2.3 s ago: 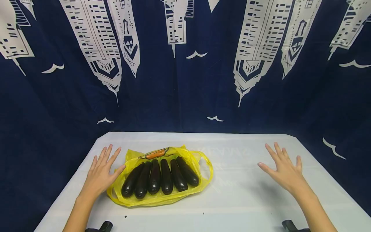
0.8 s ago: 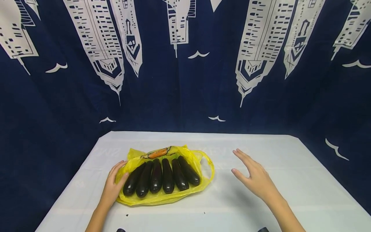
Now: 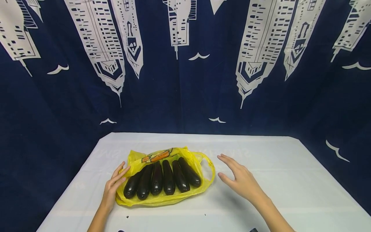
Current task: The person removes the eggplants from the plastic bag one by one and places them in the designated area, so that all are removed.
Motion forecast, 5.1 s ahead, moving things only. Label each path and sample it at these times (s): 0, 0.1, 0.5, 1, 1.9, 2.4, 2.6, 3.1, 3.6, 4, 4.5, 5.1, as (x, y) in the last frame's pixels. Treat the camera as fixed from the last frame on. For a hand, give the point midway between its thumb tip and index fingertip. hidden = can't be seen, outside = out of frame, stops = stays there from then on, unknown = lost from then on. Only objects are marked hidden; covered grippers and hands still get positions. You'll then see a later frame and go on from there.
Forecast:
dark purple eggplant: (190, 173) (190, 173) (190, 173) (190, 173) (191, 173) (191, 174) (191, 174) (191, 174) (194, 176) (197, 179) (203, 180) (219, 170)
right hand: (222, 165) (221, 166) (211, 169) (199, 173) (192, 176) (192, 177) (193, 178) (194, 179) (198, 181) (202, 185) (210, 187) (225, 178)

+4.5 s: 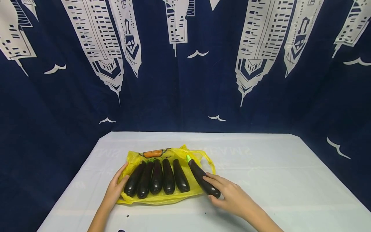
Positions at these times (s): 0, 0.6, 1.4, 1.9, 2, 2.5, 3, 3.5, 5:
dark purple eggplant: (203, 179) (219, 168) (222, 172) (221, 175) (222, 175) (222, 174) (224, 174) (231, 175) (231, 175)
right hand: (210, 186) (225, 176) (225, 178) (224, 181) (224, 182) (223, 181) (224, 179) (223, 176) (182, 176)

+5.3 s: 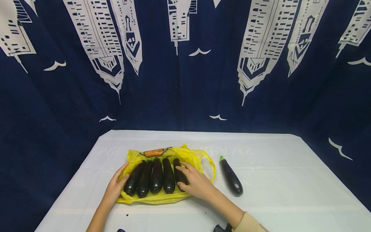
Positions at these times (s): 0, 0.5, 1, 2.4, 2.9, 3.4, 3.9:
dark purple eggplant: (180, 175) (180, 174) (180, 175) (184, 175) (188, 175) (192, 179) (200, 181)
right hand: (181, 175) (180, 178) (180, 181) (185, 178) (189, 179) (194, 185) (202, 188)

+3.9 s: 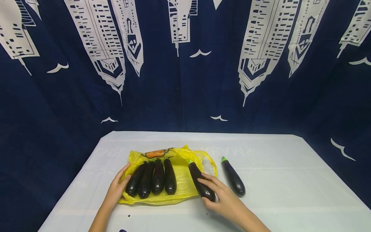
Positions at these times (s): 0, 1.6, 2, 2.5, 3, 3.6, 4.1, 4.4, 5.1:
dark purple eggplant: (234, 177) (234, 177) (234, 177) (226, 177) (221, 176) stops
dark purple eggplant: (201, 182) (242, 165) (241, 170) (237, 173) (233, 176) stops
right hand: (204, 189) (244, 168) (244, 174) (238, 178) (234, 181) (232, 179) (234, 173) (231, 171) (214, 168)

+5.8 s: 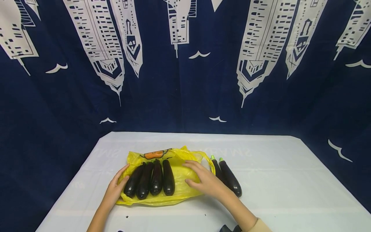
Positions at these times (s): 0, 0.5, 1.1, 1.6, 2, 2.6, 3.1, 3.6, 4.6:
dark purple eggplant: (168, 178) (168, 178) (167, 176) (169, 176) (169, 176) (169, 178) (171, 180) (175, 180) (194, 185)
right hand: (187, 172) (170, 176) (162, 183) (165, 185) (167, 186) (169, 189) (170, 191) (175, 193) (198, 201)

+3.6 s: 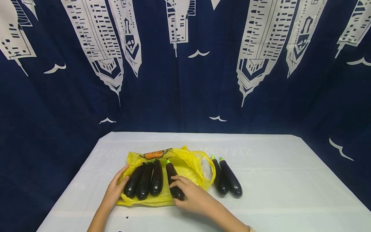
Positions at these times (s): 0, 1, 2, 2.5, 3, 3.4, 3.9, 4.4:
dark purple eggplant: (174, 180) (194, 185) (233, 172) (240, 168) (240, 171) (240, 174) (239, 174) (252, 174)
right hand: (175, 194) (198, 201) (237, 185) (244, 177) (244, 177) (244, 182) (241, 180) (230, 179)

